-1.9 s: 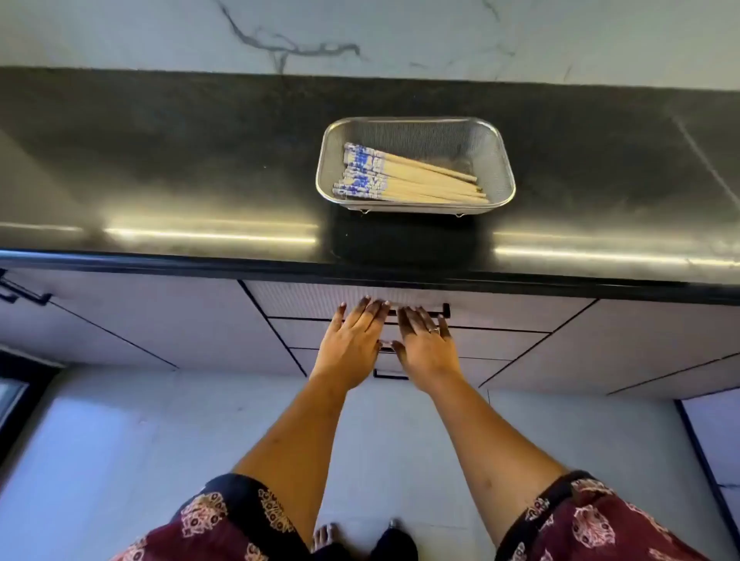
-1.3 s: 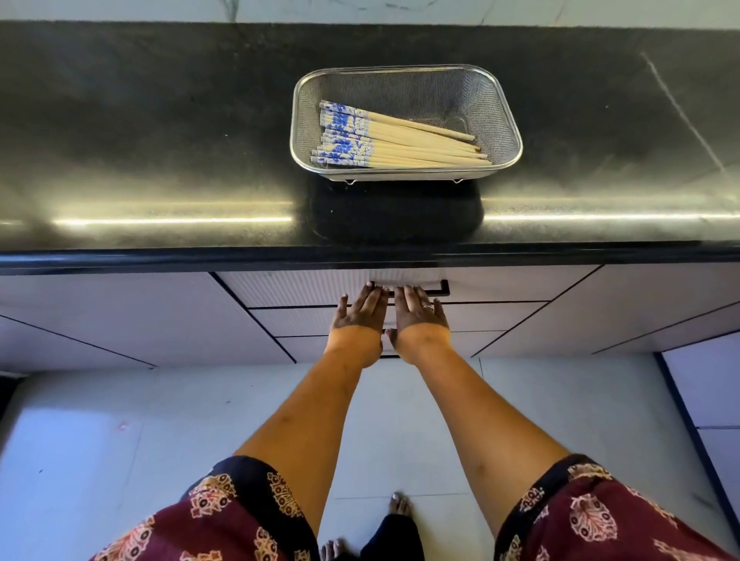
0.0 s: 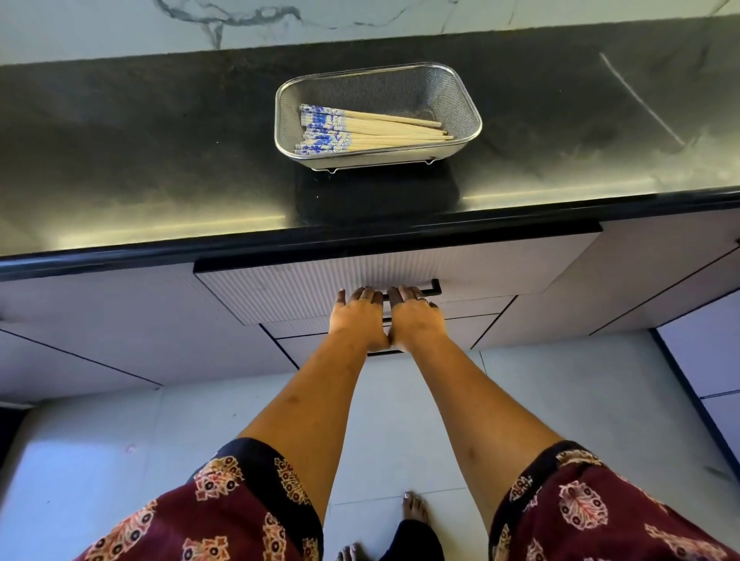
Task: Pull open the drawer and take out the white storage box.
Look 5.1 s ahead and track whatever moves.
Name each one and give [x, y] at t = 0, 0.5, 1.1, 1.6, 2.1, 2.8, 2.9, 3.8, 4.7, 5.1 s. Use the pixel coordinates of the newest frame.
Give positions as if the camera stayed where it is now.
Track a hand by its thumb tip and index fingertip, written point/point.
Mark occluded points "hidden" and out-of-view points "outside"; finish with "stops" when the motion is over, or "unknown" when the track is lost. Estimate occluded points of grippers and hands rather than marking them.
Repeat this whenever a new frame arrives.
kitchen drawer with ribbed front: [399, 278] [407, 309] [412, 344] [420, 375] [420, 381] [414, 362] stops
white slotted storage box: hidden [304, 293] [304, 293] [304, 293] [304, 293] [304, 293] [304, 293] [328, 391] [314, 400] [314, 400]
left hand: [393, 336]/[381, 284] [406, 441]/[394, 369] [390, 485]/[370, 410] outside/[381, 506] outside/[384, 545] [270, 536]/[273, 489] [235, 530]/[252, 495] [235, 471]/[245, 456] [231, 340]/[243, 335] [295, 182]/[306, 178]
right hand: [391, 336]/[393, 283] [406, 426]/[406, 360] [444, 483]/[426, 408] outside/[443, 501] outside/[444, 534] [357, 542]/[348, 500] [347, 514]/[331, 524] [309, 431]/[318, 374] [291, 384]/[315, 306] [312, 201]/[312, 196]

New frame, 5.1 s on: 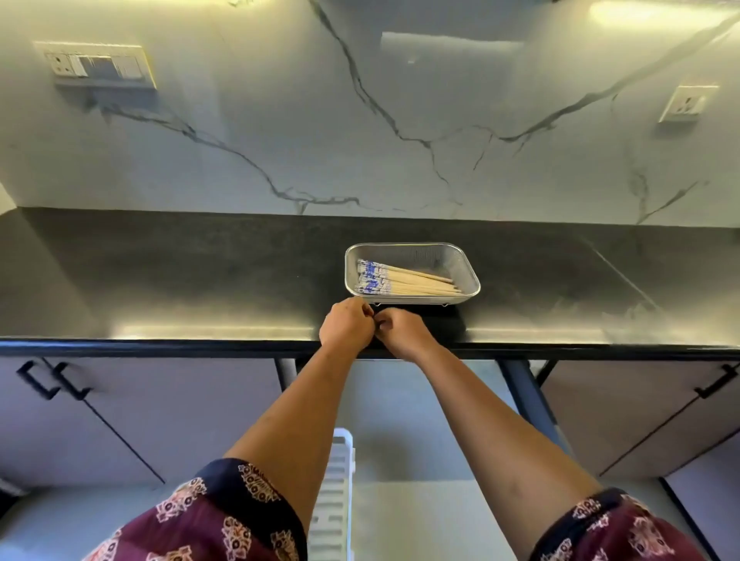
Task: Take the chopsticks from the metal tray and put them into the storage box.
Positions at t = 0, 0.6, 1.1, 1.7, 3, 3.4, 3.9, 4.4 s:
bunch of blue-patterned wooden chopsticks: hidden hidden [400, 290] [399, 293] [347, 277] [344, 283] [348, 286] [352, 286]
left hand: [365, 315]/[371, 312] [360, 281]/[368, 281] [359, 281]/[367, 283] [361, 287]/[367, 287] [331, 265]/[332, 266] [327, 272]/[329, 275] [332, 276]/[332, 279] [335, 276]/[337, 281]
right hand: [374, 326]/[372, 323] [413, 290]/[403, 285] [408, 294]/[402, 291] [405, 295]/[400, 290] [409, 293]/[402, 295] [418, 291]/[413, 287] stops

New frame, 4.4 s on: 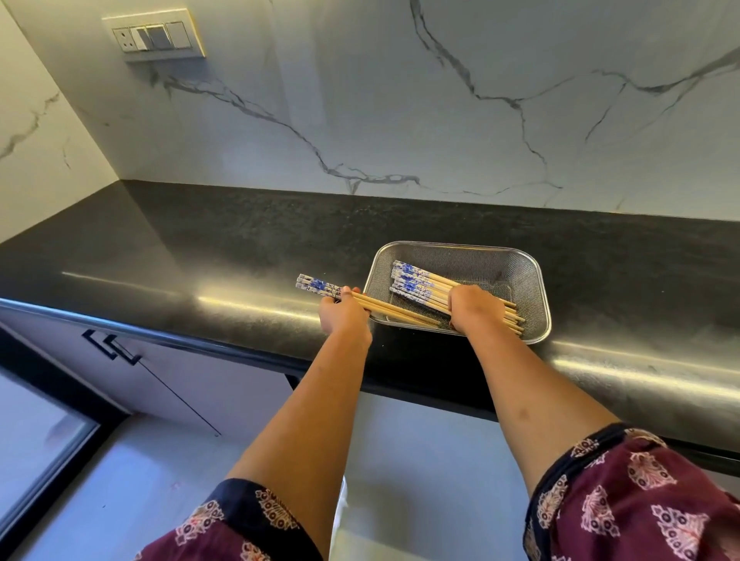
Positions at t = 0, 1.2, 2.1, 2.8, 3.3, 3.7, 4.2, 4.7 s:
bunch of blue-patterned wooden chopsticks: [368, 302] [330, 297] [254, 431] [237, 443] [232, 450] [267, 458] [285, 538] outside
left hand: [345, 289]/[349, 294] [310, 279]/[314, 280] [216, 375]/[221, 370] [222, 402]/[229, 399] [211, 417]/[227, 410] [228, 454]/[240, 449] [246, 538]/[255, 523] [253, 547]/[263, 532]
right hand: [461, 308]/[456, 303] [330, 295]/[327, 303] [346, 460]/[310, 465] [302, 477]/[285, 505] [275, 459]/[248, 452] [296, 433]/[279, 436] [295, 493]/[283, 510] [275, 543]/[268, 556]

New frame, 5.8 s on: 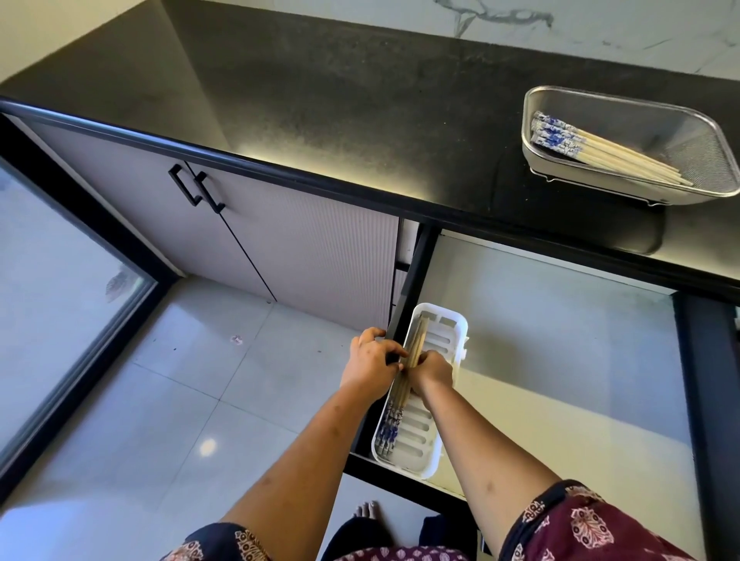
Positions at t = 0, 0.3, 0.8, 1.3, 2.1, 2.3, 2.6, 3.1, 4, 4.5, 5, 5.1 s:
bunch of blue-patterned wooden chopsticks: hidden hidden hidden hidden hidden hidden hidden [614, 157] [607, 152] [663, 167] [593, 412] [590, 465]
left hand: [400, 361]/[405, 350] [398, 366]/[404, 352] [400, 370]/[405, 355] [477, 322]/[483, 283] outside outside [708, 181]/[673, 149] [632, 161]/[614, 151] [635, 159]/[609, 141] [648, 127]/[661, 117] [582, 409]/[603, 401] [589, 467]/[612, 463]
right hand: [409, 364]/[409, 364] [417, 366]/[417, 366] [431, 353]/[422, 363] [504, 334]/[503, 333] outside outside [739, 173]/[715, 174] [628, 173]/[618, 165] [621, 162]/[604, 163] [659, 189]/[672, 194] [678, 324]/[602, 364] [678, 361]/[591, 397]

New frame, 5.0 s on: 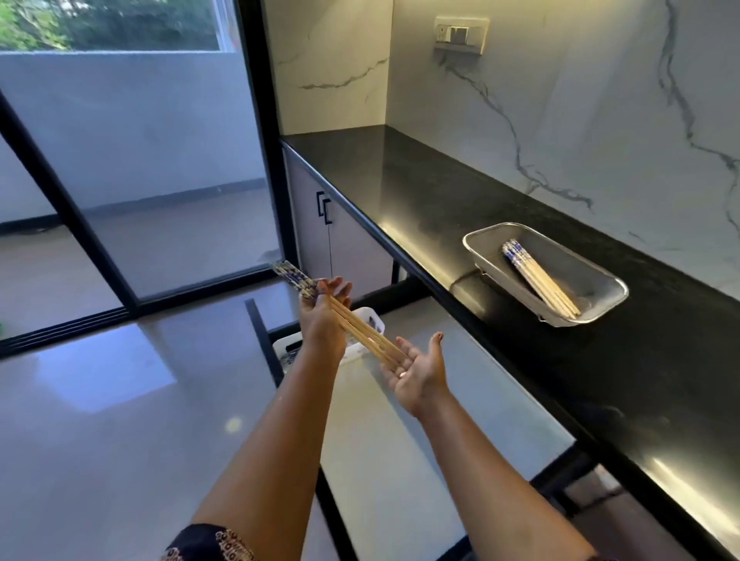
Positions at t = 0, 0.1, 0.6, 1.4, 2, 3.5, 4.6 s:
bunch of blue-patterned wooden chopsticks: [341, 315] [317, 324] [320, 331] [344, 320] [330, 328] [334, 339] [334, 349]
left hand: [324, 287]/[329, 283] [305, 302]/[309, 297] [305, 312]/[309, 307] [333, 311]/[344, 316] [296, 311]/[307, 311] [326, 346]/[334, 345] [318, 358]/[333, 342]
right hand: [435, 331]/[389, 337] [409, 336]/[364, 337] [403, 338]/[370, 347] [355, 311]/[353, 312] [335, 318]/[337, 327] [335, 336]/[334, 347] [342, 342]/[360, 340]

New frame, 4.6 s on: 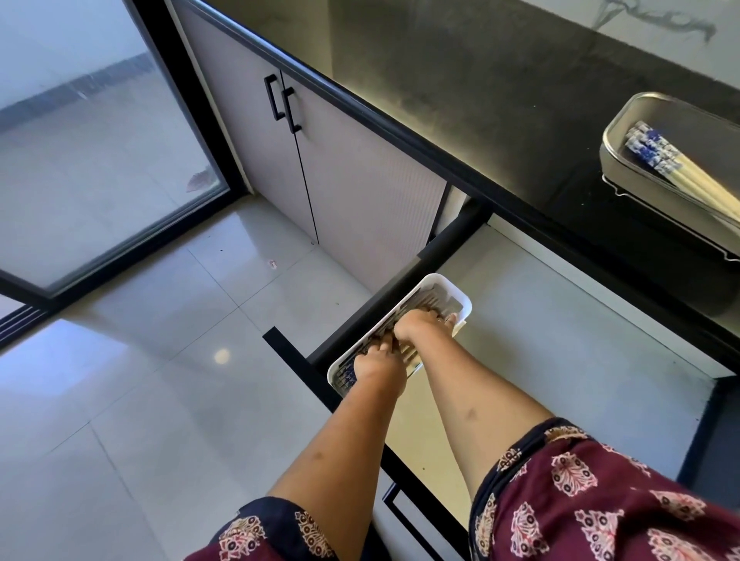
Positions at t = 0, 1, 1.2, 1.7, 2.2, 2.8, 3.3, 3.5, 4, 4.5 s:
bunch of blue-patterned wooden chopsticks: hidden hidden hidden hidden [693, 185] [719, 149] [663, 184] [584, 186] [585, 215] [498, 207]
left hand: [389, 371]/[393, 335] [591, 237]/[587, 201] [672, 196]/[671, 150] [706, 182]/[674, 167] [700, 185]/[664, 180] [714, 151]/[681, 139] [669, 120]/[680, 118] [602, 135]/[616, 130] [610, 209]/[642, 197] [511, 198]/[524, 189]
right hand: [407, 332]/[421, 316] [623, 190]/[596, 198] outside/[728, 164] [727, 211]/[722, 190] [713, 206]/[699, 200] [733, 169]/[719, 172] [657, 197]/[632, 202] [641, 245]/[575, 259] [673, 267]/[578, 256] [591, 257]/[524, 271]

